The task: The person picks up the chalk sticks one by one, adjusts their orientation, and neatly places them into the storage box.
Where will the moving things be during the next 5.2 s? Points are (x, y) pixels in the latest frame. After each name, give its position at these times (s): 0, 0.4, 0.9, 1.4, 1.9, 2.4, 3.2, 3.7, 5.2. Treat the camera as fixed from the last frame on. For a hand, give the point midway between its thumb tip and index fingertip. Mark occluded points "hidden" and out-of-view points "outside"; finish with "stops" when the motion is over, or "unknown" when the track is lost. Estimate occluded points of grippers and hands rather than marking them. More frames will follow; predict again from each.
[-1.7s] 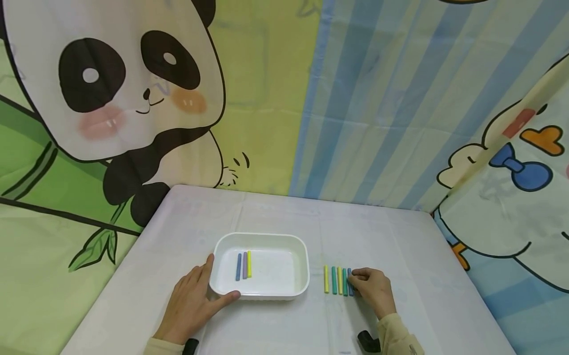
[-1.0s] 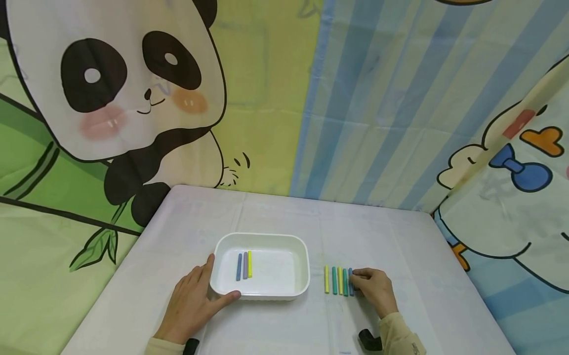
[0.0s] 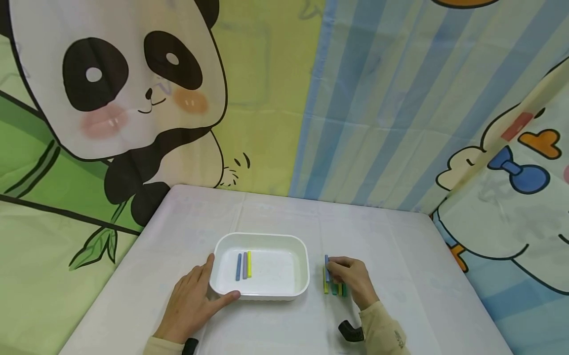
blue chalk stick: (327, 268) (312, 263) (306, 261) (291, 256) (278, 257) (267, 259) (256, 264) stops
right hand: (325, 264) (309, 258) (303, 256) (289, 251) (275, 252) (265, 255) (252, 259) stops

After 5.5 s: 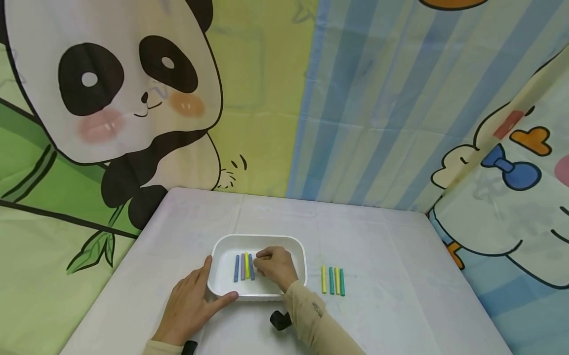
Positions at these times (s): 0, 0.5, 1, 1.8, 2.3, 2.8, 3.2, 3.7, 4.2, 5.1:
green chalk stick: (342, 282) (342, 282) (342, 282) (342, 282) (342, 282) (342, 282) (342, 282) (342, 282) (342, 281) (324, 268)
right hand: (253, 263) (264, 260) (286, 256) (328, 260) (345, 269) (345, 274) (342, 276) (342, 277) (343, 275) (324, 263)

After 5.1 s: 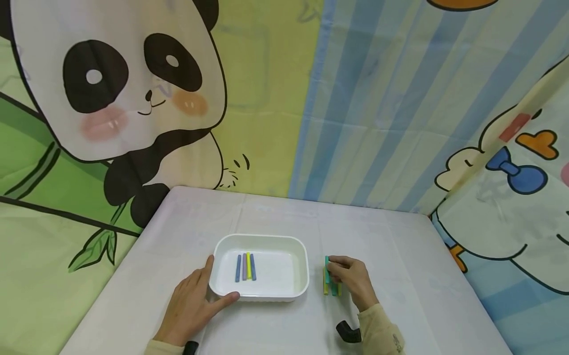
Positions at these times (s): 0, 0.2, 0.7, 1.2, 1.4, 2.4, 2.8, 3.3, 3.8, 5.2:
green chalk stick: (327, 269) (320, 263) (297, 256) (280, 257) (276, 257) (262, 265) (260, 267) stops
right hand: (326, 264) (318, 257) (296, 249) (278, 251) (273, 251) (259, 259) (256, 260) (253, 263) (255, 265) (296, 254)

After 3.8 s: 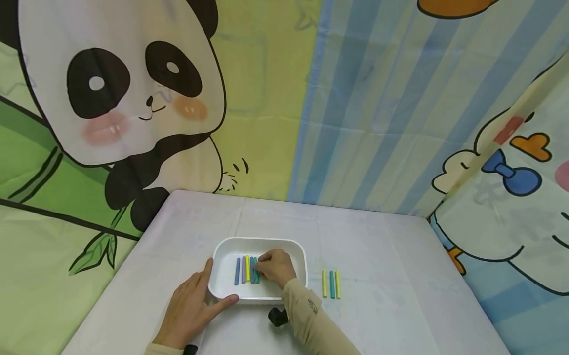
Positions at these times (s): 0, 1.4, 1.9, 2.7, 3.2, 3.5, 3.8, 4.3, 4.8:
right hand: (254, 267) (295, 256) (328, 259) (339, 275) stops

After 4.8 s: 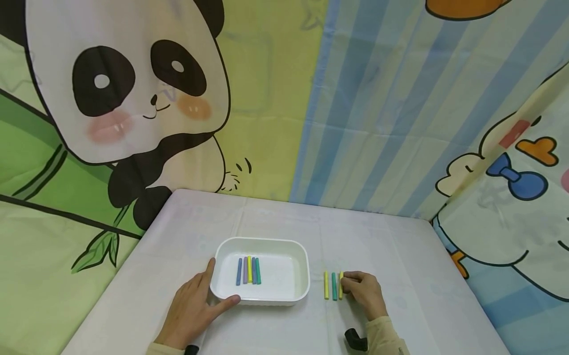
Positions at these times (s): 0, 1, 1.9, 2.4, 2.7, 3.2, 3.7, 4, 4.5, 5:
yellow chalk stick: (341, 285) (332, 270) (312, 260) (295, 257) (287, 256) (278, 258) (271, 261) (269, 264) (267, 268) (263, 270)
right hand: (341, 280) (332, 265) (310, 254) (293, 252) (285, 251) (275, 252) (269, 257) (266, 260) (265, 265) (262, 265)

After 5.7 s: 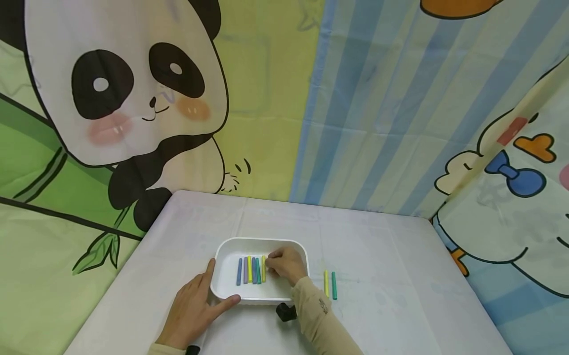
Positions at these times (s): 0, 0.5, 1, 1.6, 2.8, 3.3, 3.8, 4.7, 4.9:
right hand: (265, 264) (266, 260) (275, 261) (296, 264) (339, 273) (337, 278) stops

